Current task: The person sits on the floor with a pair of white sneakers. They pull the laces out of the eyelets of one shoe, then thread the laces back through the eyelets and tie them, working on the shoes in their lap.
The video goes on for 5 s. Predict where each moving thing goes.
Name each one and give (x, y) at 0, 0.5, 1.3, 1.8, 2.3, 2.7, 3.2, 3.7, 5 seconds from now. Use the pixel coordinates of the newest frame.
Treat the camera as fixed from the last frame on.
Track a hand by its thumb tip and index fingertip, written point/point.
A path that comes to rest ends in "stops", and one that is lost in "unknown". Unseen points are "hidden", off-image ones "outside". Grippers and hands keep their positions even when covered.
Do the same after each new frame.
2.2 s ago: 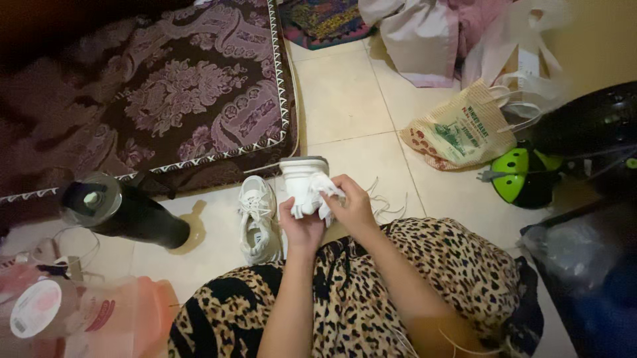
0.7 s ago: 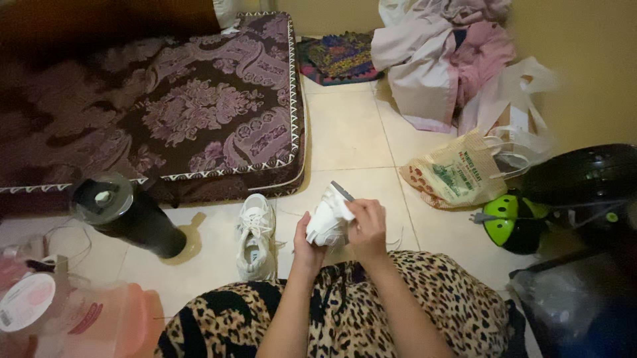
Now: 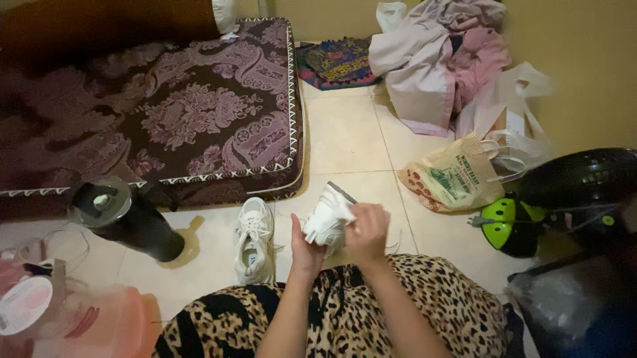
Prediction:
white sneaker: (328, 219) (331, 227) (334, 214) (329, 218) (332, 233) (343, 244) (321, 262) (318, 262) (316, 261)
crumpled white wipe: (338, 207) (344, 207) (304, 235) (330, 220) (348, 208) (350, 225) (324, 243) (329, 242) (350, 248)
left hand: (291, 218)/(323, 213) (296, 220)/(329, 218) (283, 221)/(321, 218) (289, 221)/(326, 217) (303, 220)/(329, 220) (322, 223)/(333, 234) (295, 218)/(306, 231) (292, 218)/(301, 226) (284, 215)/(293, 222)
right hand: (344, 221)/(345, 209) (349, 221)/(348, 208) (316, 243)/(310, 227) (332, 228)/(336, 214) (349, 221)/(351, 210) (353, 233)/(353, 223) (333, 251)/(328, 241) (333, 246)/(331, 242) (349, 251)/(345, 246)

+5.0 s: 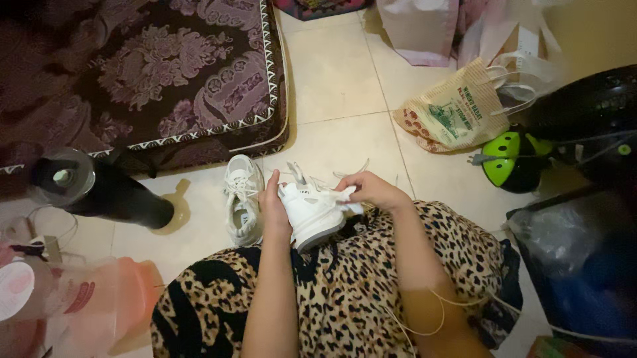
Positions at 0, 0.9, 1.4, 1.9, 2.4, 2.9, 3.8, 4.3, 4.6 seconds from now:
white sneaker: (312, 215) (331, 192) (317, 177) (313, 173) (312, 174) (313, 174) (312, 174) (312, 168) (312, 168)
crumpled white wipe: (346, 199) (400, 147) (389, 152) (351, 168) (353, 173) (399, 150) (392, 161) stops
white shoelace: (360, 171) (360, 171) (360, 171) (360, 171) (360, 171) (360, 171) (354, 180) (325, 159) (317, 133)
left hand: (273, 171)/(285, 177) (336, 191)/(324, 189) (318, 210)/(309, 208) (332, 195)/(324, 183) (309, 170)/(318, 174) (311, 172)/(311, 166) (309, 177)/(310, 182) (315, 175)/(319, 170) (152, 200)/(161, 192)
right hand: (345, 202)/(341, 197) (397, 150)/(399, 145) (383, 153)/(388, 150) (351, 168)/(355, 167) (352, 170)/(358, 167) (393, 153)/(405, 145) (364, 182)/(366, 182) (321, 178)/(320, 176) (424, 145)/(423, 138)

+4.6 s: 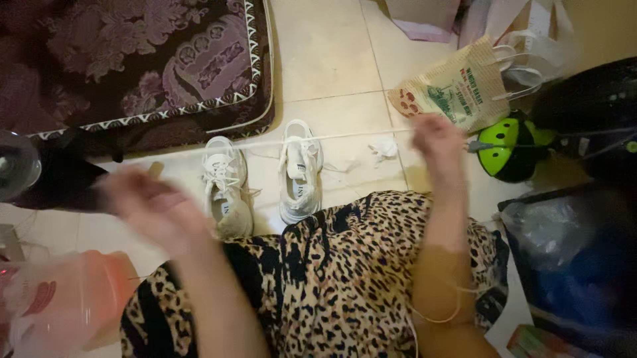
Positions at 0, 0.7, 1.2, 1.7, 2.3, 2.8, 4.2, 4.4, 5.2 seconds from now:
white sneaker: (300, 171) (300, 171) (302, 160) (302, 163) (301, 156) (312, 160) (317, 164) (318, 163) (309, 165)
white shoelace: (309, 139) (336, 178) (344, 176) (340, 175) (367, 162) (378, 161) stops
left hand: (119, 191)/(129, 181) (292, 160)/(292, 154) (297, 170)/(295, 160) (297, 183)/(294, 180) (318, 168)/(311, 156) (318, 186)/(317, 154) (320, 176)/(322, 161) (320, 177)/(324, 159) (325, 181)/(330, 167)
right hand: (420, 132)/(419, 124) (359, 140)/(358, 134) (348, 141)/(345, 142) (332, 154)/(328, 147) (321, 150)/(319, 152) (323, 154)/(326, 151) (320, 165)/(322, 158) (320, 162)/(324, 159) (312, 148)/(314, 145)

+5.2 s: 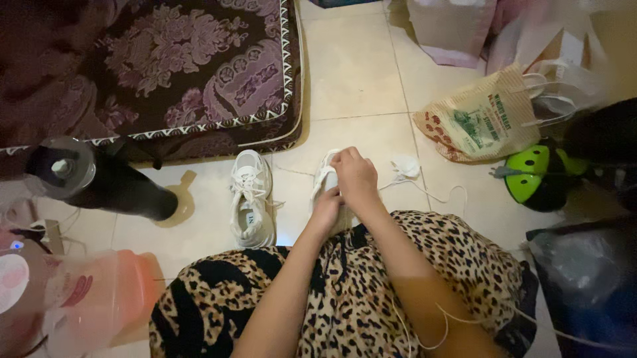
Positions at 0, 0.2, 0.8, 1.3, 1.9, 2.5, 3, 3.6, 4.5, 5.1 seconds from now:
white sneaker: (330, 181) (335, 187) (338, 190) (334, 196) (333, 197) (333, 196) (331, 196) (336, 184) (330, 190) (328, 189)
white shoelace: (398, 183) (408, 184) (382, 177) (390, 185) (387, 187) (385, 186) (384, 187) (320, 169) (284, 199) (355, 190)
left hand: (345, 197)/(351, 184) (347, 199)/(348, 179) (327, 182)/(325, 177) (321, 185)/(318, 176) (320, 183)/(319, 174) (321, 183)/(320, 176) (322, 173)/(322, 172) (291, 140)/(290, 140) (78, 275)/(43, 292) (304, 190)/(294, 188)
right hand: (335, 164)/(337, 162) (350, 153)/(347, 147) (413, 132)/(418, 119) (333, 178)/(335, 176) (328, 179)/(333, 179) (327, 178)/(330, 178) (330, 176)/(337, 174) (307, 219)/(308, 200) (314, 193)/(313, 181) (433, 204)/(446, 203)

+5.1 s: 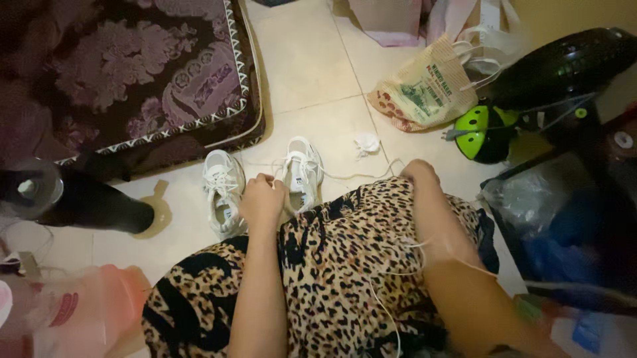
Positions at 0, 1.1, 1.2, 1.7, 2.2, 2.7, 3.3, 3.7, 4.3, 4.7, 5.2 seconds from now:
white shoelace: (328, 174) (340, 145) (343, 149) (322, 163) (304, 162) (300, 162) (292, 160) (291, 161) (355, 150) (324, 152) (321, 148)
left hand: (279, 181)/(269, 181) (271, 174)/(272, 168) (268, 165)/(267, 152) (278, 127)/(276, 110) (294, 164)/(287, 157) (304, 174)/(303, 162) (344, 186)/(337, 170) (342, 187)/(337, 181) (288, 148)/(280, 131) (297, 115)/(291, 104) (255, 112)/(248, 94)
right hand: (403, 176)/(414, 174) (416, 135)/(423, 121) (411, 139)/(410, 127) (353, 135)/(343, 140) (310, 163)/(323, 157) (303, 160)/(308, 158) (311, 152)/(319, 154) (314, 148)/(322, 150) (364, 115)/(352, 121) (330, 115)/(333, 110) (328, 104)/(327, 92)

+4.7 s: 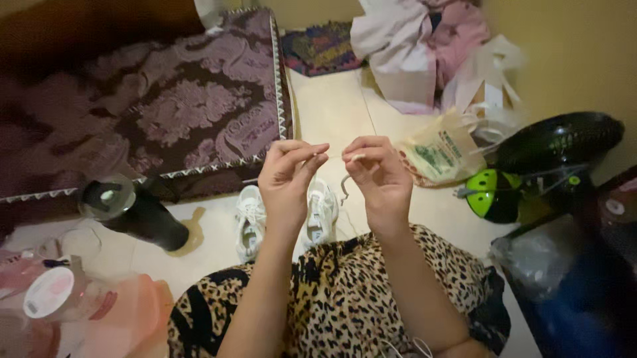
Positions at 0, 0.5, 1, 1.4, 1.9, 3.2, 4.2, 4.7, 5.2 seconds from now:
white shoelace: (343, 189) (341, 189) (318, 203) (319, 204) (319, 202) (318, 139) (317, 143) (320, 148) (322, 151)
left hand: (325, 159)/(321, 150) (289, 155)/(286, 140) (299, 202)/(298, 195) (311, 205)/(306, 203) (305, 198)/(302, 199) (318, 65)/(317, 52) (314, 92)/(310, 82) (321, 104)/(311, 92) (326, 105)/(319, 90)
right hand: (351, 161)/(354, 157) (350, 154)/(350, 144) (327, 209)/(339, 212) (319, 221)/(329, 221) (324, 215)/(330, 211) (325, 81)/(327, 76) (326, 94)/(325, 83) (331, 94)/(332, 91) (337, 94)/(335, 95)

